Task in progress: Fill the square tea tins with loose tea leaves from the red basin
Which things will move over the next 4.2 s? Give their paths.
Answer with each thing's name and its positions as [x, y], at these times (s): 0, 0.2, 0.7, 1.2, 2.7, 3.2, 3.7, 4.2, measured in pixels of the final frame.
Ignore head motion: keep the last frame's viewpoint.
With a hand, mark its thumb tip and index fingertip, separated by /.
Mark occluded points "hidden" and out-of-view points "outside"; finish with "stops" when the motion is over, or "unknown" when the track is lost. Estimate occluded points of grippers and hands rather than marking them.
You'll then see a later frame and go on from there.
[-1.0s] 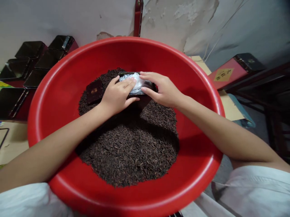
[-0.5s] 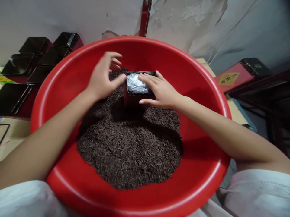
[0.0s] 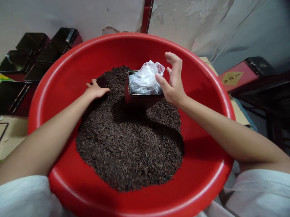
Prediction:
red square tea tin: [143, 95] [143, 95] [143, 96] [150, 99] [139, 103] [139, 111] [148, 110] outside
black gold-speckled tin lid: [101, 84] [101, 83] [105, 54] [148, 76] [141, 87] [141, 92] [157, 100] hidden
white plastic liner bag: [146, 80] [146, 80] [141, 83] hidden hidden hidden hidden hidden
left hand: [113, 90]/[97, 81] [112, 86]/[95, 77] [117, 73]/[108, 55] [137, 100]/[146, 80] [129, 76]/[129, 79] [150, 100]/[147, 72] [145, 111]/[164, 83] unknown
right hand: [154, 76]/[161, 55] [158, 74]/[165, 52] [145, 84]/[148, 69] [150, 77]/[144, 67] [149, 80]/[152, 76] [136, 108]/[135, 76] [154, 114]/[153, 84] unknown

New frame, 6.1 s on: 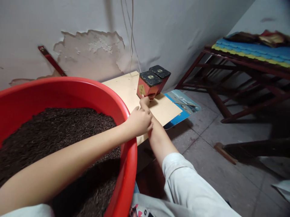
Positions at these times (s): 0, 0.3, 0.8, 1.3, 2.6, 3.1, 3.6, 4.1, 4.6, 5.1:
red square tea tin: outside outside outside outside outside outside outside [38, 137] [38, 138] [31, 144]
left hand: [151, 123]/[146, 123] [149, 122]/[145, 123] [139, 144]/[133, 144] outside outside unknown

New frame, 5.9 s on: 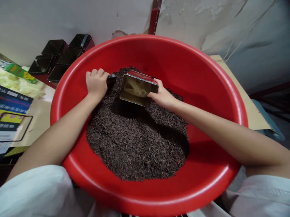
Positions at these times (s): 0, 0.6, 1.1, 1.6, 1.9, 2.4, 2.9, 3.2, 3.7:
red square tea tin: [138, 88] [137, 89] [134, 91] [135, 88] [140, 85] [141, 83] [142, 84] [139, 86] [139, 88]
black tin lid with gold emblem: [110, 79] [109, 83] [108, 87] stops
white plastic liner bag: [137, 90] [136, 91] [137, 93] [139, 96] [140, 98] [139, 100] [140, 100] [136, 107] [131, 111]
left hand: [105, 78]/[108, 78] [112, 87]/[118, 89] [129, 98]/[134, 95] [132, 104]/[134, 101] [149, 118]/[144, 116] [130, 92]/[129, 89] [130, 95]/[133, 86] [132, 100]/[126, 96] [124, 100]/[122, 99]
right hand: [148, 95]/[152, 79] [147, 97]/[152, 80] [140, 106]/[149, 86] [144, 103]/[150, 82] [153, 92]/[152, 76] [151, 92]/[152, 78] unknown

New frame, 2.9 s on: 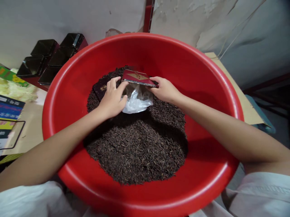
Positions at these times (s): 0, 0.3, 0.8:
white plastic liner bag: [137, 101] [133, 108] [128, 113]
left hand: [126, 96]/[129, 87] [128, 101]/[122, 97] [120, 101]/[119, 100]

